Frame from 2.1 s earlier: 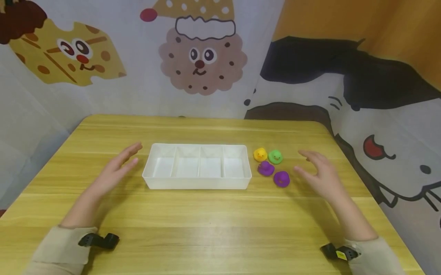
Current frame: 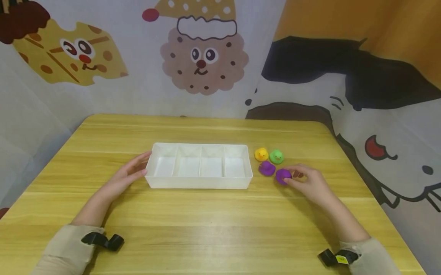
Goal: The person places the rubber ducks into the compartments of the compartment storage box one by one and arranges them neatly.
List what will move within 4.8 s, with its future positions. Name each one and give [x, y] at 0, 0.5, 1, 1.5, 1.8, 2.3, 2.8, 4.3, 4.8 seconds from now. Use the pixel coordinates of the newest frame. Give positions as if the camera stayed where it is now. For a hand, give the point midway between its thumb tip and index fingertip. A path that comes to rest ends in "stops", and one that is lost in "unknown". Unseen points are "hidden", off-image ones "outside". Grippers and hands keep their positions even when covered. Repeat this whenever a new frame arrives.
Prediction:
purple rubber duck: [283, 176] [279, 173] [268, 166] [251, 160] [239, 158] [219, 157] [196, 158] [165, 156] [164, 159]
right hand: [286, 176] [283, 172] [271, 165] [254, 160] [241, 158] [220, 156] [196, 158] [164, 154] [162, 157]

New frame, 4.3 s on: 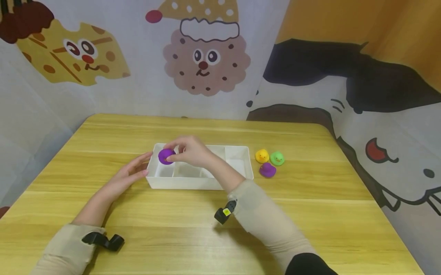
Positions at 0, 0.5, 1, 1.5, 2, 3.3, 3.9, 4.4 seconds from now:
purple rubber duck: [167, 157] [166, 159] [165, 163] stops
right hand: [165, 155] [164, 158] [163, 161] [162, 163] [161, 164] [165, 157] [175, 154] [192, 158]

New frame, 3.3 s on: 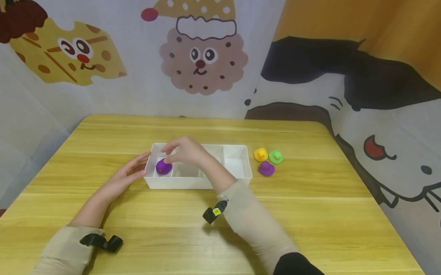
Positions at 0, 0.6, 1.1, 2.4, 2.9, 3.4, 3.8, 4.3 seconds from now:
right hand: [163, 157] [173, 154] [190, 157] [251, 161] [268, 163] [269, 165] [266, 166] [266, 166]

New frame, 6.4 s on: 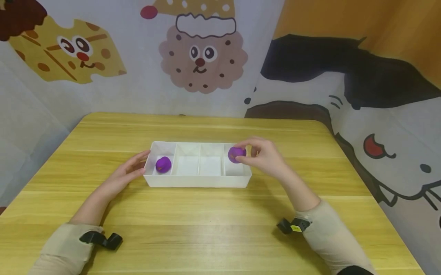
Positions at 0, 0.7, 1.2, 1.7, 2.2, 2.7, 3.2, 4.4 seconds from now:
purple rubber duck: [237, 154] [211, 151] [196, 151] [190, 154] [188, 157] [188, 159] [188, 163] [187, 164]
right hand: [237, 154] [210, 151] [195, 151] [189, 152] [187, 156] [187, 158] stops

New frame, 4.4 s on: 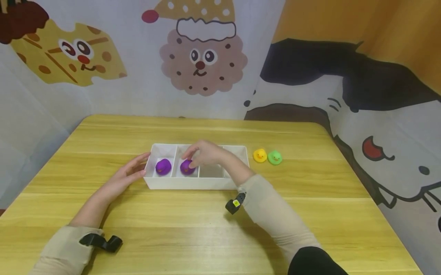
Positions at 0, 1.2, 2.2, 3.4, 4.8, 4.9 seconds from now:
right hand: [187, 164] [210, 155] [254, 153] [279, 152] stops

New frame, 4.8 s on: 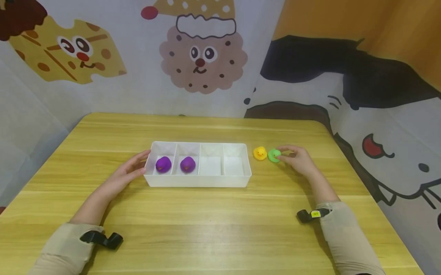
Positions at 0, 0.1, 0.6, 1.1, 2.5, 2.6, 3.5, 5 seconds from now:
green rubber duck: [274, 155] [274, 155] [276, 152] [276, 150] [254, 148] [251, 148] [228, 152] [212, 159]
right hand: [278, 153] [278, 153] [281, 150] [281, 147] [258, 147] [255, 147] [231, 150] [212, 156]

